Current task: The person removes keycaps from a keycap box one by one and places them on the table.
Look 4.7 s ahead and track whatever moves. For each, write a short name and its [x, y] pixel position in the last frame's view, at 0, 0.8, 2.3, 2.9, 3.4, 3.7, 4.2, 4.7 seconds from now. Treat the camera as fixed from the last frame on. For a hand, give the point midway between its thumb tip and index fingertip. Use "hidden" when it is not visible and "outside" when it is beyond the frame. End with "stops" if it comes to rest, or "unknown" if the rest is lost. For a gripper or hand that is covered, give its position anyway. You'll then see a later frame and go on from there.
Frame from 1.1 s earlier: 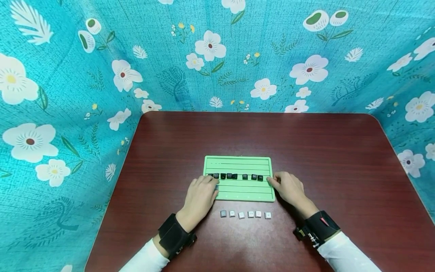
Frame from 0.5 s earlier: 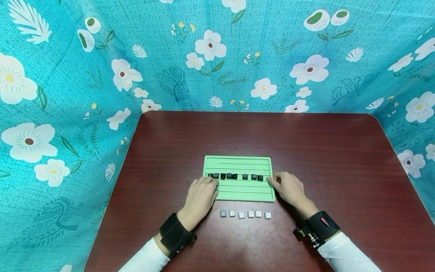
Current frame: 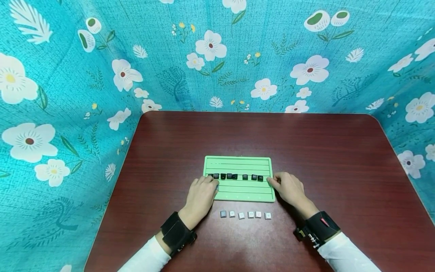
gray keycap: [217, 187] [217, 188] [215, 195] [214, 201] [215, 205] [216, 208] [216, 212] [216, 214]
left hand: [213, 188] [213, 187] [211, 195] [210, 200] [211, 205] [212, 206] [212, 211] [211, 213]

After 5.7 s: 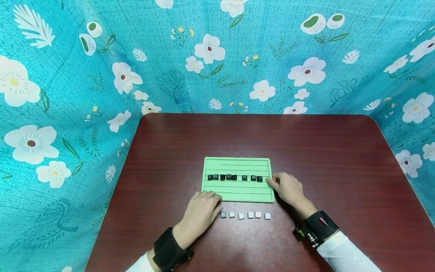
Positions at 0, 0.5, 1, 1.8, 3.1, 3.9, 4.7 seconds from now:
left hand: [217, 203] [226, 189] [237, 182] [249, 180] [259, 177] [259, 178] [263, 184]

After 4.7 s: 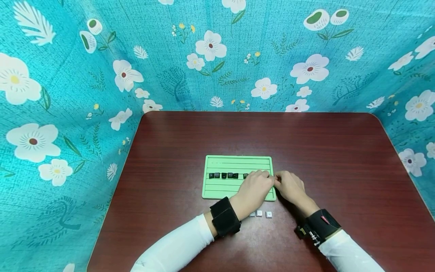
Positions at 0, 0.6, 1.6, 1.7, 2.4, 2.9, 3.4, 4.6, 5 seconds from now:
left hand: [265, 182] [267, 196] [271, 220] [271, 221] [268, 228] [267, 229] [267, 228] [268, 221] [268, 209]

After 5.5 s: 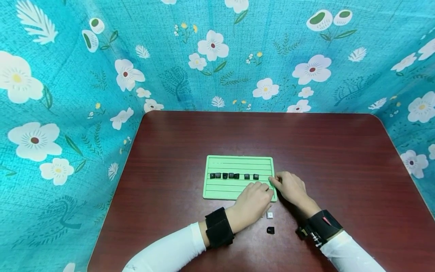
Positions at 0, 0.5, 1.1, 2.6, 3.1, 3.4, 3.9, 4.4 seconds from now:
black keycap: [256, 177] hidden hidden hidden [263, 179] [263, 182] [264, 186] [264, 192]
left hand: [265, 198] [262, 185] [255, 176] [251, 173] [253, 176] [254, 178] [256, 184] [257, 190]

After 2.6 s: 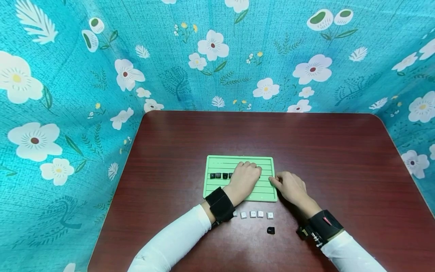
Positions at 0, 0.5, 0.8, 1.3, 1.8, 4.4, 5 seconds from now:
black keycap: hidden [263, 179] [263, 182] [264, 186] [264, 192] hidden hidden
left hand: [251, 173] [253, 176] [255, 178] [256, 184] [257, 190] unknown

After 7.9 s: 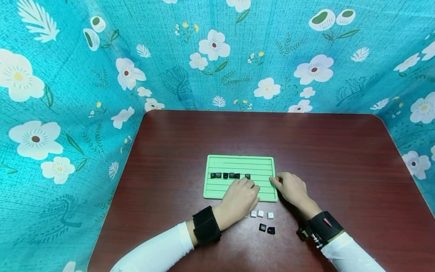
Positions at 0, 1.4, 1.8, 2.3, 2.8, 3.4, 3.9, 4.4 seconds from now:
black keycap: [247, 176] hidden hidden hidden hidden [251, 182] [253, 184] [254, 190]
left hand: [252, 194] [244, 178] [243, 177] [240, 176] [240, 176] [241, 180] [243, 184] [245, 189]

